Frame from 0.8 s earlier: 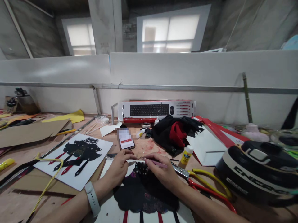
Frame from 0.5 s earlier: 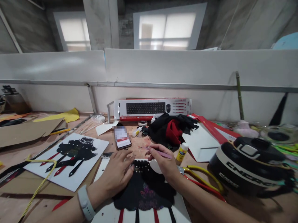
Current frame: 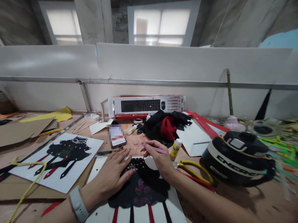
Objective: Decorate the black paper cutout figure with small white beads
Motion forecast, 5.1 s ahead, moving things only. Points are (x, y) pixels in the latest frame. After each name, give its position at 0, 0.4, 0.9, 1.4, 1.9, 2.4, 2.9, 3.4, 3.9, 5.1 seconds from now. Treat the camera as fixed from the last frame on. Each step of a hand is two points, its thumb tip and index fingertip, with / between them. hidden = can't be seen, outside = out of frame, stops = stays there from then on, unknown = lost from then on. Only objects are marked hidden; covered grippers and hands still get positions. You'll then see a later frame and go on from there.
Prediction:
pink tweezers: (156, 149) (156, 149) (172, 164) (203, 200) (203, 204) (201, 198) (203, 197) (201, 208) (193, 215) hidden
clear plastic sheet of white beads: hidden hidden hidden hidden hidden hidden (98, 146) (99, 145) (102, 143) (153, 221)
left hand: (133, 170)/(134, 157) (135, 196)/(142, 167) (111, 142)/(109, 149) (102, 137)/(101, 133) (98, 135)/(97, 131) (103, 133)/(102, 131) (107, 148)/(106, 147) (106, 146)/(96, 143) (103, 143)/(101, 140) outside/(148, 172)
right hand: (144, 144)/(144, 145) (143, 144)/(144, 144) (157, 159)/(155, 159) (183, 191)/(175, 183) (184, 199)/(177, 188) (182, 195)/(175, 187) (185, 189)/(176, 184) (190, 195)/(182, 203) (190, 195)/(184, 202) outside

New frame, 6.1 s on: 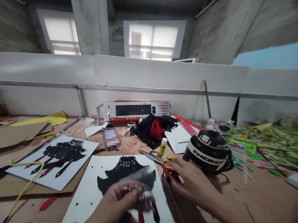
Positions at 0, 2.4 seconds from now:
scissors with red and yellow handles: (162, 162) (173, 171)
right hand: (171, 178)/(163, 170) (158, 196)/(161, 193)

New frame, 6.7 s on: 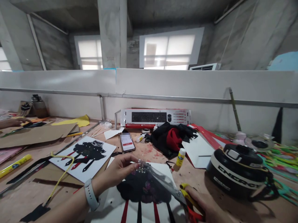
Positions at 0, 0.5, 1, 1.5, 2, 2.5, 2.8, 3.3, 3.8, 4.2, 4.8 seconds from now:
scissors with red and yellow handles: (181, 197) (179, 194) (178, 192) (177, 189) (177, 191) (177, 192) (178, 189) stops
clear plastic sheet of white beads: (146, 178) (147, 177) (152, 181) (154, 180) (152, 183) stops
left hand: (141, 164)/(141, 165) (143, 167)/(143, 168) (141, 168)/(143, 168) (140, 170)/(143, 169) (140, 171)/(143, 170) (140, 168)/(141, 170) (141, 167)/(142, 169) (141, 165)/(142, 167) (141, 167)/(142, 169) stops

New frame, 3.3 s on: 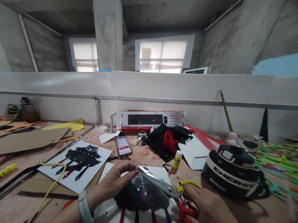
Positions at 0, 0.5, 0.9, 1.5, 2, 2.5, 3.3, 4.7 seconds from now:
scissors with red and yellow handles: (174, 192) (173, 193) (173, 193) (174, 191) (182, 184) (173, 191) (173, 196) (181, 179)
clear plastic sheet of white beads: (148, 187) (148, 188) (148, 188) (148, 188) (102, 130) stops
small cut piece of bead sheet: hidden hidden hidden hidden hidden (145, 172) (141, 170) (150, 195)
left hand: (137, 170)/(138, 172) (137, 172)/(138, 174) (138, 172)/(139, 174) (139, 174)/(140, 174) (105, 136)/(105, 135) (98, 139)/(93, 135) (132, 160)/(142, 171) (134, 169)/(148, 187)
right hand: (185, 207)/(183, 199) (184, 207)/(185, 202) (182, 207)/(185, 204) (182, 200)/(186, 198) (190, 192)/(190, 187) (180, 202)/(188, 201) (175, 214)/(188, 212) (200, 219)/(186, 217)

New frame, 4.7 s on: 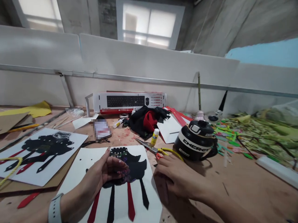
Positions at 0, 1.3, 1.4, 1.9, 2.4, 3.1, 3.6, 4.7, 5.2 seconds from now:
pink tweezers: (166, 190) (163, 195) (162, 189) (158, 160) (167, 164) (150, 166) (155, 167) (154, 171) (154, 176)
small cut piece of bead sheet: (126, 170) (125, 172) (126, 173) (126, 172) (132, 178) (134, 171) (135, 168) stops
left hand: (111, 149)/(124, 164) (114, 150)/(125, 166) (114, 151)/(124, 166) (114, 151)/(126, 166) (118, 155)/(133, 174) (115, 155)/(133, 168) (115, 155)/(134, 167) stops
right hand: (168, 179)/(158, 179) (172, 187)/(161, 189) (167, 186)/(159, 192) (157, 158)/(156, 159) (158, 154)/(160, 162) (136, 166)/(138, 167) (140, 168)/(137, 164) (138, 169)/(136, 166) (139, 173)/(135, 172)

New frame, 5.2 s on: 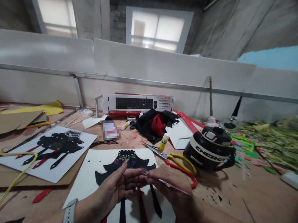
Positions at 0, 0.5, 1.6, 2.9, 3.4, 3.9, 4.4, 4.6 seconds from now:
pink tweezers: (168, 185) (148, 182) (150, 151) (149, 153) stops
left hand: (127, 159)/(145, 171) (128, 160)/(145, 173) (134, 181)/(141, 178) (130, 159)/(133, 158) (129, 159)/(132, 159) (129, 159)/(132, 160) (129, 158)/(133, 160) (130, 159)/(134, 162)
right hand: (151, 179)/(148, 178) (158, 199)/(141, 185) (138, 150)/(138, 154) stops

